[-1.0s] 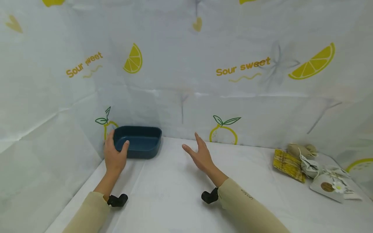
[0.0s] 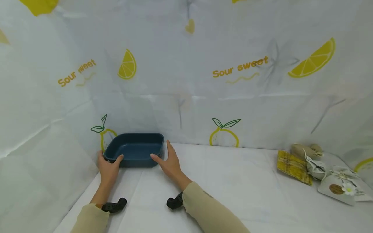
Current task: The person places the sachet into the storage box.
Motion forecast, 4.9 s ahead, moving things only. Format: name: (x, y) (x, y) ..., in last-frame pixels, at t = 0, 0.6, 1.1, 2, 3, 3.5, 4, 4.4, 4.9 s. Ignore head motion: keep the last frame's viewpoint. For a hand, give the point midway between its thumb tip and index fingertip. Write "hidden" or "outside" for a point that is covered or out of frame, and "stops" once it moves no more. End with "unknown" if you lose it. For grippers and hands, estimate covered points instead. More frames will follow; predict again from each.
dark teal storage box: (134, 150) (147, 152) (166, 153) (193, 155) (226, 156) stops
left hand: (113, 153) (130, 153) (147, 152) (176, 153) (209, 153) (209, 152) unknown
right hand: (164, 147) (172, 149) (191, 151) (221, 154) (256, 154) (257, 154) (265, 153) (308, 157) (333, 170)

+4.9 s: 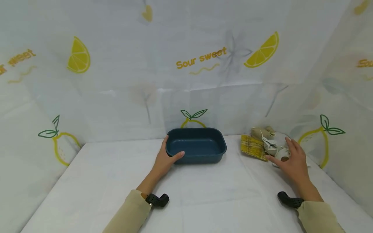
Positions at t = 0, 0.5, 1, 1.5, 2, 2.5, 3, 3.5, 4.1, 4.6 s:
white drawstring sachet with daisy: (282, 155) (280, 156) (286, 150) (271, 139) (232, 125) (209, 129) (203, 136) (203, 141) stops
right hand: (283, 147) (281, 153) (291, 148) (274, 136) (234, 125) (211, 129) (205, 138) (203, 142) (204, 143) (206, 139)

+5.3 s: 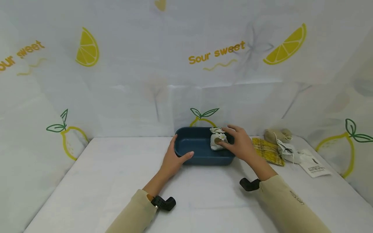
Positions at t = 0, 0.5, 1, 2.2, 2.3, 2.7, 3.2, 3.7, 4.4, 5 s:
white drawstring sachet with daisy: (288, 152) (288, 152) hidden (286, 149) (286, 148) (286, 146) (273, 136) (247, 134) (219, 146) (219, 146)
right hand: (226, 137) (245, 139) (267, 136) (287, 144) (287, 144) (287, 142) (272, 134) (245, 132) (218, 148) (220, 147)

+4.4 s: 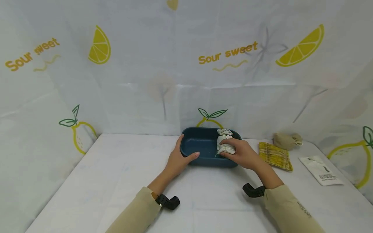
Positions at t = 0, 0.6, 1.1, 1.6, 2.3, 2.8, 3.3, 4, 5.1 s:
tan burlap sachet: (287, 141) (287, 141) (287, 141) (287, 141) (287, 141) (287, 141) (287, 141) (283, 136) (279, 126)
right hand: (225, 150) (227, 149) (230, 149) (230, 145) (240, 139) (271, 146) (290, 137) (288, 134) (283, 122)

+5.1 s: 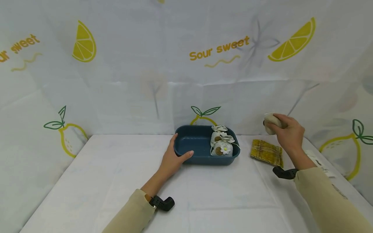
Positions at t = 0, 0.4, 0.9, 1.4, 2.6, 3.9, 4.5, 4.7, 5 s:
tan burlap sachet: (272, 123) (253, 121) (226, 124) (205, 129) (199, 140) stops
right hand: (276, 118) (258, 116) (230, 121) (211, 127) (206, 138) (266, 140) (268, 147) (269, 150) (270, 151)

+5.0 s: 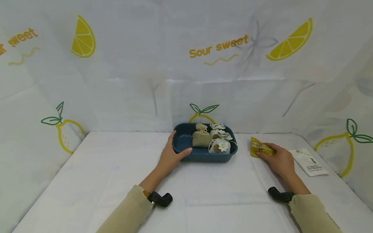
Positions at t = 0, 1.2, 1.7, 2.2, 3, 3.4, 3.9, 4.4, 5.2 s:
yellow plaid sachet: (262, 148) (233, 138) (201, 138) (193, 143) (191, 146) (193, 146) stops
flat white printed packet: (309, 162) (309, 162) (309, 162) (309, 162) (309, 162) (309, 162) (309, 162) (309, 162) (302, 155)
right hand: (267, 149) (238, 137) (205, 137) (196, 142) (198, 149) (209, 144) (248, 145) (275, 143) (308, 153)

